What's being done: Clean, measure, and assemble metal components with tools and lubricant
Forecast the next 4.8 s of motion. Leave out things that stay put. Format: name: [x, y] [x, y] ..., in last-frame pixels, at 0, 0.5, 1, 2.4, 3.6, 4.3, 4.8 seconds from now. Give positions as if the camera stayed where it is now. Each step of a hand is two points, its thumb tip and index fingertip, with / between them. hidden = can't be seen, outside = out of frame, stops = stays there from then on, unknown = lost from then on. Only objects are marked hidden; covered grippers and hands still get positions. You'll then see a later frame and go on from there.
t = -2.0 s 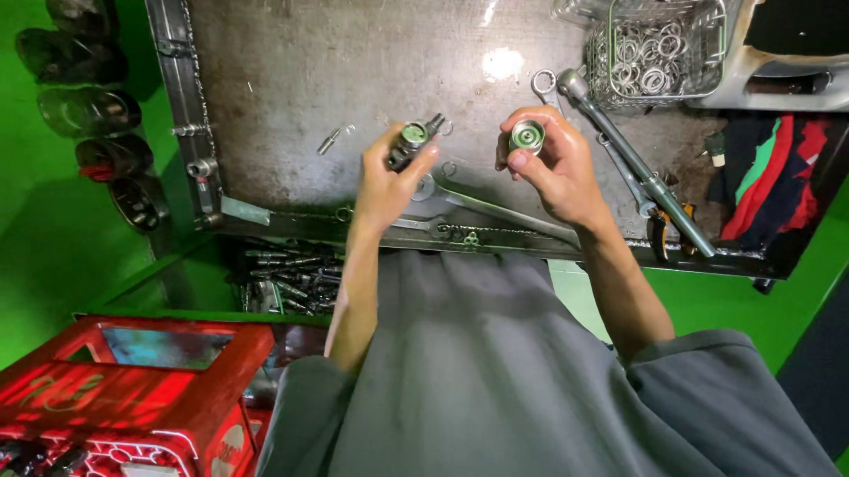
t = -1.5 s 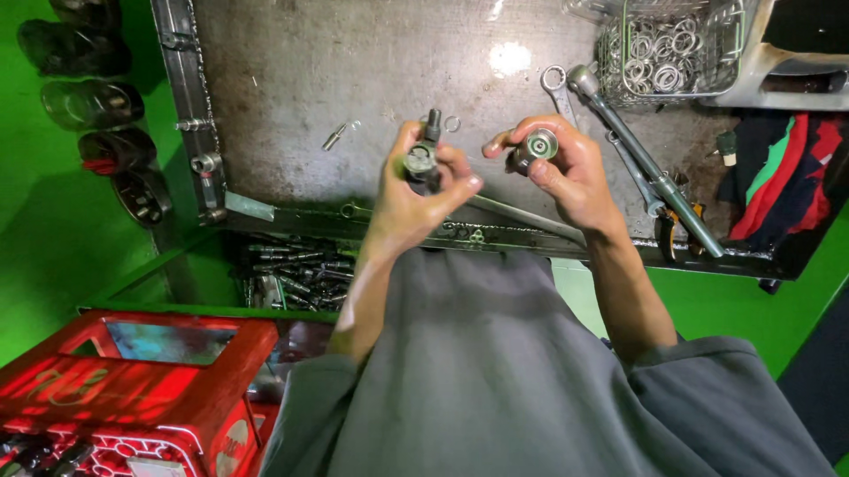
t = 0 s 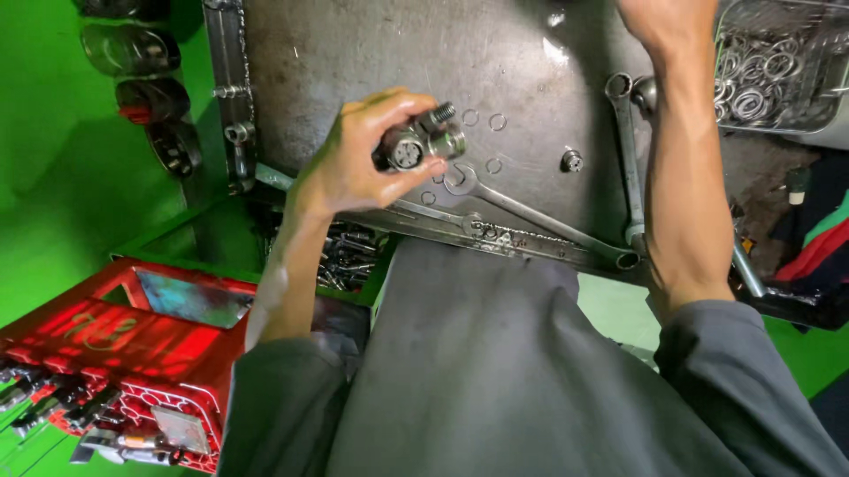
dark steel fuel injector body: [405, 150] [442, 112] [446, 109] [444, 124] [445, 126] [415, 151] [424, 181]
silver injector solenoid cap: [447, 140] [476, 113] [479, 109] [468, 127] [467, 130] [456, 142] [463, 169]
spray can with red straw: hidden [560, 253] [550, 223] [554, 220] [548, 221] [616, 201] [594, 108]
left hand: [443, 163]/[442, 118] [470, 139]/[465, 96] [469, 136]/[470, 91] [456, 150]/[457, 107] [457, 153]/[457, 109] [461, 169]/[447, 122] [475, 187]/[455, 150]
right hand: [636, 28]/outside [528, 282]/[539, 221] [522, 249]/[532, 193] [538, 244]/[521, 189] [523, 245]/[518, 193] [585, 234]/[605, 153] unknown

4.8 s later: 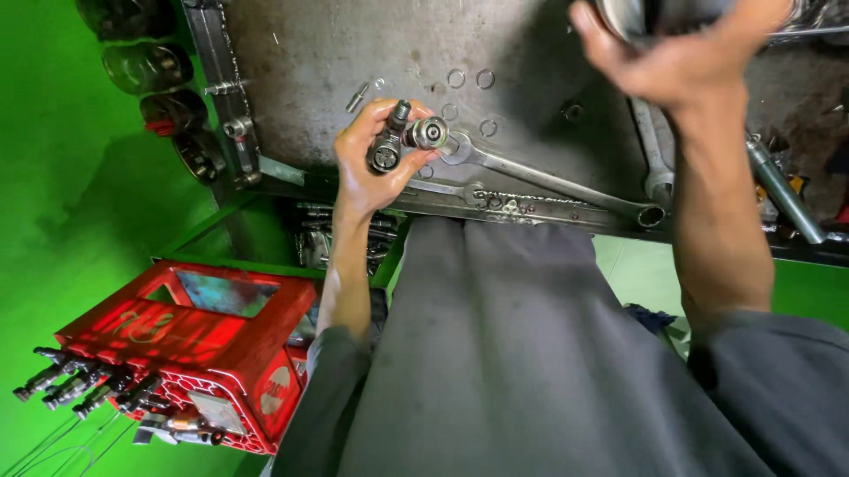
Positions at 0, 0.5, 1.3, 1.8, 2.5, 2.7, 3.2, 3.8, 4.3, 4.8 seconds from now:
dark steel fuel injector body: [387, 150] [393, 141] [443, 135] [422, 122] [424, 141] [427, 145] [438, 166] [443, 162] [426, 151] [441, 183]
silver injector solenoid cap: [427, 133] [437, 128] [531, 82] [480, 113] [480, 129] [478, 133] [499, 141] [506, 136] [511, 122] [508, 152]
spray can with red straw: [572, 49] outside outside outside outside hidden hidden hidden hidden hidden
left hand: [444, 150]/[415, 113] [454, 144]/[421, 106] [491, 138]/[470, 108] [413, 142]/[421, 87] [442, 160]/[441, 130] [447, 166]/[442, 151] [459, 179]/[433, 164] [473, 173]/[455, 129] [474, 146]/[471, 126] [470, 157]/[483, 182]

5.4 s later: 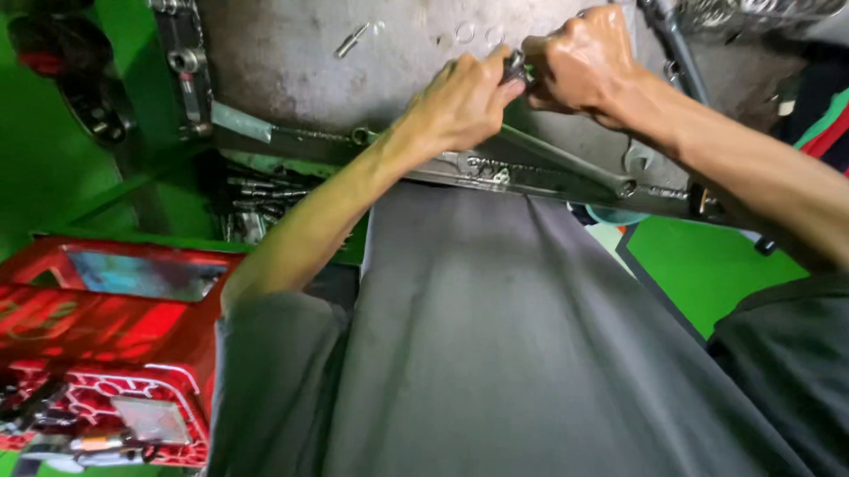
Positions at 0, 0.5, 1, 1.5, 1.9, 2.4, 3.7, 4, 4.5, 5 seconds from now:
dark steel fuel injector body: [471, 95] [457, 107] [478, 127] [469, 109] [487, 105] [458, 100] [445, 118] [433, 90] [433, 88] [424, 106]
silver injector solenoid cap: [528, 70] [540, 94] [534, 100] [546, 92] [535, 85] [531, 81] [525, 98] [515, 87] [519, 83] [504, 97]
left hand: [513, 91]/[497, 84] [483, 108]/[525, 71] [528, 94]/[517, 107] [499, 101]/[553, 67] [521, 104]/[516, 80] [503, 108]/[517, 68] [503, 120]/[514, 80] [468, 101]/[506, 78] [466, 103]/[507, 75] [466, 108]/[494, 82]
right hand: [535, 93]/[547, 67] [558, 107]/[570, 105] [551, 46]/[565, 84] [537, 123]/[549, 112] [543, 77]/[560, 72] [544, 89]/[540, 70] [526, 107]/[529, 93] [504, 114]/[534, 114] [509, 112]/[530, 108] [495, 119]/[526, 105]

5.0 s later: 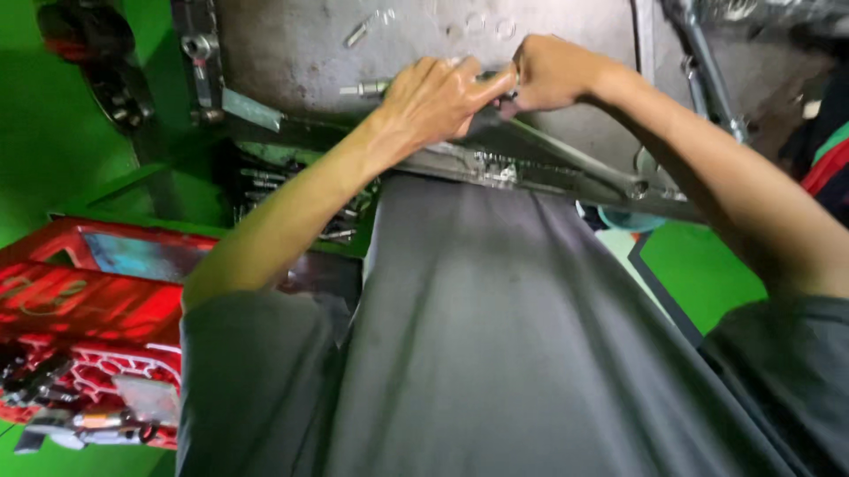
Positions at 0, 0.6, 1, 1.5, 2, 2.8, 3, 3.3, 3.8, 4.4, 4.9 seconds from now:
dark steel fuel injector body: [431, 87] [427, 101] [436, 95] [443, 109] [460, 88] [458, 85] [443, 87] [440, 102] [477, 90] [502, 85] [508, 106]
silver injector solenoid cap: [515, 82] [481, 64] [484, 64] [499, 74] [511, 58] [504, 67] [499, 39] [494, 40] [531, 64] hidden hidden
left hand: [474, 91]/[503, 64] [472, 80]/[468, 70] [478, 88]/[478, 62] [495, 75]/[496, 71] [504, 73]/[498, 60] [497, 78]/[479, 58] [498, 93]/[479, 61] [491, 119]/[495, 72] [523, 95]/[506, 30] [552, 65]/[536, 80] [565, 93]/[554, 89]
right hand: [505, 105]/[537, 91] [488, 62]/[496, 51] [488, 83]/[498, 60] [509, 67]/[508, 54] [510, 68]/[518, 52] [514, 81]/[526, 62] [527, 68]/[534, 11] [527, 83]/[526, 9] [543, 3]/[566, 62] [547, 33]/[574, 76] [538, 65]/[566, 90]

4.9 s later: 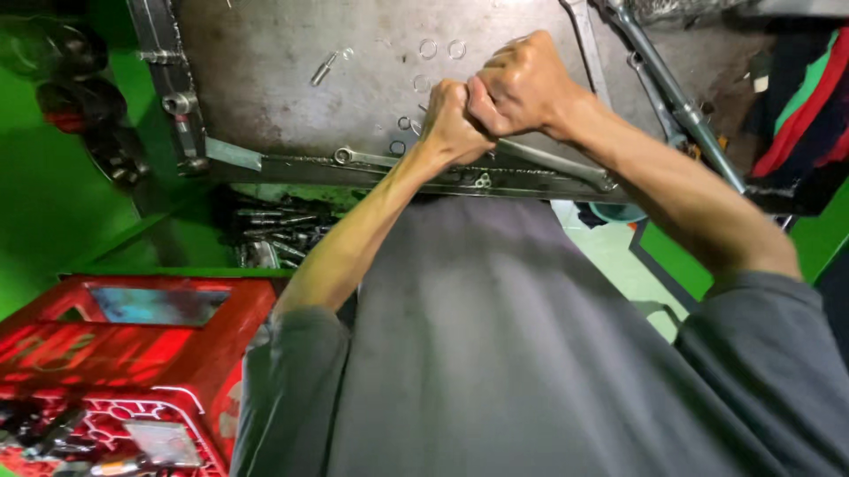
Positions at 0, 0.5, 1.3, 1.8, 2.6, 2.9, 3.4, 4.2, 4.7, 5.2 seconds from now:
dark steel fuel injector body: [455, 117] [452, 96] [414, 113] [366, 103] [330, 118] [323, 115] [333, 120] [367, 107] [373, 103] [367, 95]
silver injector solenoid cap: hidden [488, 62] [493, 66] [443, 101] hidden hidden hidden hidden hidden hidden
long combination wrench: [533, 156] [533, 156] [533, 156] [533, 156] [533, 156] [533, 156] [533, 156] [535, 139] [537, 162] [519, 175]
small combination wrench: [385, 160] [385, 160] [385, 160] [385, 160] [364, 159] [365, 158] [373, 153] [413, 148] stops
left hand: [505, 98]/[495, 96] [500, 100]/[479, 78] [456, 94]/[457, 70] [394, 104]/[420, 86] [347, 135]/[342, 106] [341, 142]/[338, 109] [356, 143]/[351, 125] [382, 106]/[374, 93] [385, 102]/[381, 89] [377, 88]/[381, 83]
right hand: [478, 76]/[508, 95] [503, 37]/[534, 40] [530, 81]/[517, 28] [449, 136]/[450, 87] [424, 172]/[399, 144] [423, 172]/[408, 161] [413, 167]/[407, 152] [521, 162]/[493, 128] [449, 167]/[462, 169] [452, 176]/[442, 165]

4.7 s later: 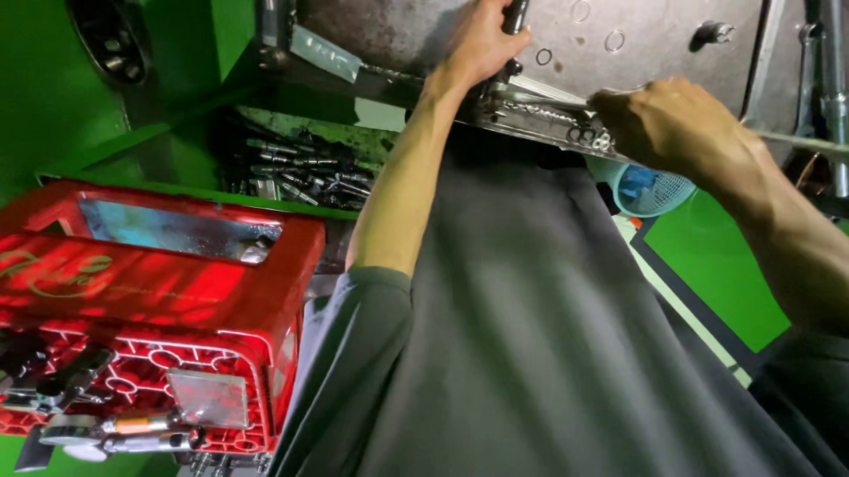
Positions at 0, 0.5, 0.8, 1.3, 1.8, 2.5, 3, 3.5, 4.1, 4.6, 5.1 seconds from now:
dark steel fuel injector body: [508, 33] [510, 20] outside [510, 23] [519, 16] [523, 10] [525, 7] [525, 6] [523, 7] [526, 10] [539, 1]
long combination wrench: [723, 130] [663, 145] [648, 136] [737, 174] [715, 161] [595, 171] [589, 177] [608, 151] [666, 154] [626, 152] [606, 160]
left hand: [527, 34]/[523, 17] [533, 13]/[526, 9] outside/[538, 8] outside/[535, 13] outside/[540, 9] outside/[545, 13] outside/[531, 12] outside/[533, 13] outside/[538, 8] outside/[543, 16] outside
right hand: [614, 121]/[620, 126] [586, 134]/[574, 121] [579, 143]/[574, 122] [621, 146]/[610, 136] [601, 147]/[599, 135] [705, 205]/[696, 191] [664, 188]/[663, 180] [680, 156]/[696, 158] [766, 180]/[770, 178] [738, 214]/[737, 191] [712, 233]/[726, 230]

